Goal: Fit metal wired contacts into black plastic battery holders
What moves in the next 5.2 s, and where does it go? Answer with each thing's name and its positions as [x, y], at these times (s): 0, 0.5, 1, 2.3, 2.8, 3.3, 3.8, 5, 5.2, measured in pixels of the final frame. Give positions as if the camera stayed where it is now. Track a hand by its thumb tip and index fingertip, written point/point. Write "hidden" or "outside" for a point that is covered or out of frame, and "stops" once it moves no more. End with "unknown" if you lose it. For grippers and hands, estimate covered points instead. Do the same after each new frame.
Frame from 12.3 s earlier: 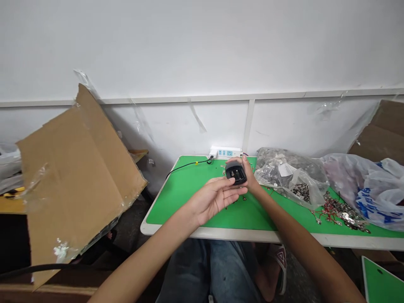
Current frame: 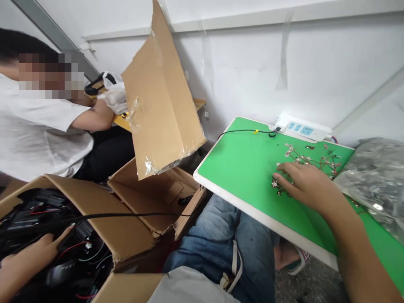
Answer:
black plastic battery holder: hidden hidden [234, 124] [306, 126] [291, 147] [294, 163] [306, 170] [285, 144] [286, 143]
right hand: [278, 178]/[279, 172] [276, 174]/[278, 172] [291, 160]/[289, 151] [332, 135]/[312, 137] [288, 155]/[294, 142] unknown

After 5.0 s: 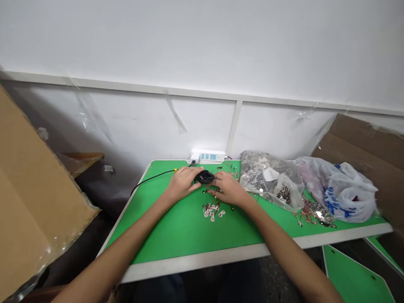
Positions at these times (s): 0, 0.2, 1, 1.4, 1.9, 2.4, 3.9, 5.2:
black plastic battery holder: [205, 177] [205, 175] [204, 174] [203, 174] [203, 174] [202, 174] [206, 165] [193, 189]
small metal battery contact: hidden hidden [216, 172] [210, 181] [208, 183] [208, 180] hidden hidden
left hand: [203, 182]/[205, 171] [202, 179]/[205, 169] [196, 176]/[204, 165] [195, 175]/[204, 164] [196, 176]/[206, 167] [195, 175]/[204, 166] [199, 176]/[197, 160] [217, 188]/[212, 176]
right hand: [210, 191]/[209, 187] [209, 190]/[208, 188] [217, 171]/[217, 174] [212, 176]/[212, 178] [208, 183]/[211, 180] [210, 182]/[207, 180] [212, 176]/[215, 175] [213, 183]/[217, 187]

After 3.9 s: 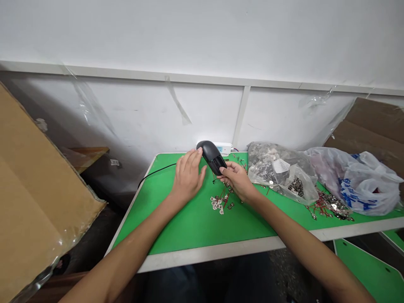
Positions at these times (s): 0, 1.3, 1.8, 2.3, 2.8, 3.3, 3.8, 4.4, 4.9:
black plastic battery holder: [212, 157] [199, 182] [200, 184] [199, 179] [212, 154] [205, 159] [209, 162] [210, 161] [212, 165]
left hand: [205, 169]/[203, 152] [224, 181]/[218, 169] [224, 183]/[218, 172] [226, 187]/[221, 171] [217, 174]/[212, 174] [218, 177]/[212, 168] [218, 183]/[213, 171] [218, 184]/[215, 170] [215, 188]/[215, 175]
right hand: [219, 168]/[221, 167] [220, 176]/[224, 180] [219, 178]/[223, 179] [219, 179]/[217, 178] [224, 164]/[224, 162] [215, 176]/[217, 174] [214, 182]/[215, 179] [216, 181]/[219, 179] [222, 184]/[222, 181]

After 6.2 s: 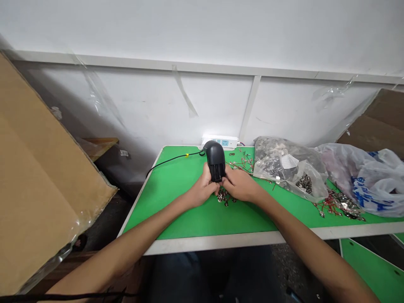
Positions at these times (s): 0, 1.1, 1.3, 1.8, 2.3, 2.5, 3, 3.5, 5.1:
black plastic battery holder: [215, 161] [206, 152] [204, 150] [200, 151] [200, 147] [201, 152] [215, 166] [214, 166] [217, 168]
small metal battery contact: hidden hidden hidden hidden hidden [231, 154] [222, 159] [221, 161] hidden
left hand: [221, 186]/[218, 171] [215, 165]/[208, 157] [213, 164]/[205, 158] [210, 160]/[195, 151] [201, 154]/[203, 154] [197, 153]/[210, 155] [210, 163]/[222, 174] [210, 163]/[223, 171] [213, 165]/[225, 178]
right hand: [223, 179]/[221, 174] [232, 177]/[232, 174] [234, 179]/[230, 175] [232, 183]/[232, 185] [234, 168]/[232, 169] [236, 162]/[230, 156] [226, 161]/[225, 159] [225, 162]/[226, 162] unknown

